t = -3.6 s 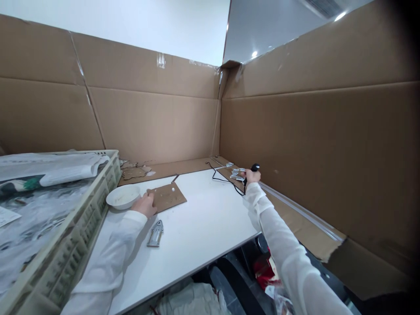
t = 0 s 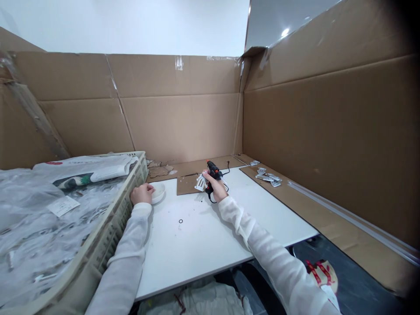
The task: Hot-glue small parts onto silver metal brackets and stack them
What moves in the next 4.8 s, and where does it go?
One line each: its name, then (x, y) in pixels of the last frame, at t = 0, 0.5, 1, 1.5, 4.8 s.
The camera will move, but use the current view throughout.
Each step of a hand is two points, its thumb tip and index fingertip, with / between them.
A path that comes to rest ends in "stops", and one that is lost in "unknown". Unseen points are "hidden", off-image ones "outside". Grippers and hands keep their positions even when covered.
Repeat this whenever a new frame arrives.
black hot glue gun: (214, 171) (211, 173) (209, 175) (204, 177) hidden
silver metal bracket: (201, 182) (198, 185) (198, 186) (195, 188) (180, 188)
left hand: (153, 189)/(152, 190) (156, 186)/(154, 186) (152, 185)/(152, 184) (196, 192)/(193, 195) (179, 183)/(179, 184)
right hand: (204, 173)/(204, 172) (201, 175)/(201, 174) (200, 177)/(200, 175) (195, 180)/(195, 179) unknown

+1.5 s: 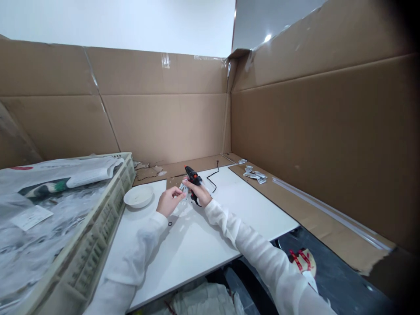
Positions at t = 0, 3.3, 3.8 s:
black hot glue gun: (193, 177) hidden (186, 185)
silver metal bracket: (184, 189) (169, 190) (170, 191)
left hand: (185, 192)/(182, 196) (168, 185)/(168, 185) (167, 186)/(168, 185)

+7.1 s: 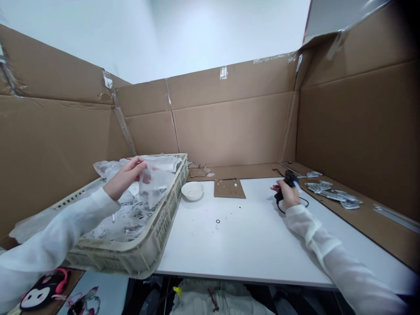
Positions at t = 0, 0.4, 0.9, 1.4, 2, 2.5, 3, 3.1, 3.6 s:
black hot glue gun: (288, 181) (282, 180) (279, 182) (276, 181) (271, 184) stops
clear plastic bag: (151, 182) (218, 207) (226, 221) (226, 214) (154, 163) hidden hidden hidden hidden
clear plastic bag: hidden hidden hidden hidden hidden (134, 213) (173, 196) (184, 192) (212, 221)
silver metal bracket: hidden hidden hidden hidden hidden hidden hidden (190, 194) (215, 224)
silver metal bracket: hidden (213, 214) (220, 224) (222, 211) (214, 212) stops
silver metal bracket: hidden (224, 211) (229, 226) (231, 214) (222, 213) stops
left hand: (152, 162)/(148, 168) (217, 187)/(210, 190) (222, 212)/(221, 213) (221, 194)/(221, 196) (140, 159)/(137, 160) (142, 207)/(135, 205) unknown
right hand: (276, 181)/(280, 181) (270, 184)/(273, 184) (269, 184)/(271, 184) (268, 184)/(271, 184) (263, 188)/(265, 189) stops

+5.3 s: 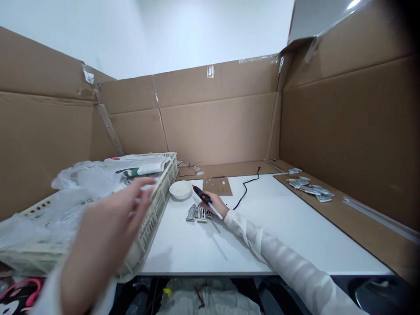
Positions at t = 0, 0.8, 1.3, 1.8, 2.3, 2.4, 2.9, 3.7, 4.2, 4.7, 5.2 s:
black hot glue gun: (202, 195) (227, 179) (224, 182) (225, 182) (225, 181) (225, 181) (225, 181) (228, 179) (227, 180) (217, 188) (217, 189)
silver metal bracket: (209, 213) (209, 191) (210, 197) (210, 195) (214, 197) (214, 198) (214, 197) (215, 196) (215, 198) (200, 188) (201, 189)
right hand: (200, 206)/(203, 203) (218, 189)/(222, 188) (219, 192)/(220, 190) (218, 191)/(218, 189) (219, 191)/(219, 189) (219, 191)/(219, 189) (219, 191)/(219, 189) (221, 189)/(224, 187) (220, 189)/(222, 188) (214, 189)/(216, 197) (214, 189)/(218, 200)

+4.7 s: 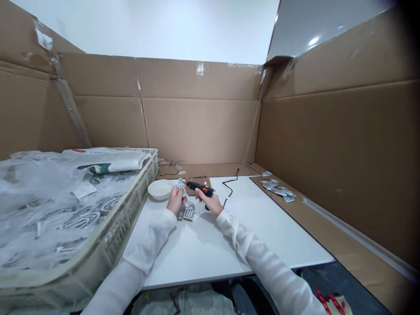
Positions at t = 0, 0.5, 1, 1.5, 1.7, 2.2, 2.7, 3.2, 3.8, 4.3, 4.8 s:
black hot glue gun: (199, 188) (200, 189) (200, 189) (219, 181) (217, 181) (203, 187) (203, 188) (204, 187) (207, 182) (281, 182) (267, 183)
silver metal bracket: (182, 187) (183, 188) (183, 188) (184, 186) (190, 190) (184, 192) (185, 193) (185, 192) (192, 186) (267, 180) hidden
silver metal bracket: hidden hidden hidden hidden hidden hidden hidden hidden hidden (174, 216) (179, 194)
left hand: (185, 186)/(183, 189) (186, 186)/(184, 190) (187, 186)/(185, 190) (187, 188)/(182, 189) (189, 190)/(186, 193) (184, 187)/(185, 191) (185, 187)/(186, 189) (185, 187)/(184, 190) (184, 185)/(185, 187) (177, 210)/(172, 207) (184, 196)/(183, 188)
right hand: (197, 189)/(198, 198) (197, 189)/(200, 201) (197, 188)/(201, 200) (214, 176)/(213, 187) (213, 176)/(210, 185) (201, 187)/(202, 199) (199, 187)/(203, 200) (202, 185)/(205, 196) (198, 189)/(199, 189) (266, 176)/(271, 180) (253, 181)/(255, 183)

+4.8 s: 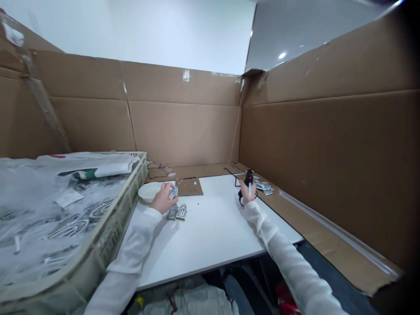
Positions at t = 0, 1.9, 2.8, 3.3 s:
black hot glue gun: (249, 179) (196, 182) (197, 182) hidden
silver metal bracket: (173, 192) (190, 199) (190, 198) (176, 189)
left hand: (175, 196)/(175, 189) (191, 195)/(189, 193) (190, 196)/(188, 190) (178, 189)/(174, 190)
right hand: (237, 178)/(239, 180) (189, 187)/(191, 189) (189, 186)/(191, 189) unknown

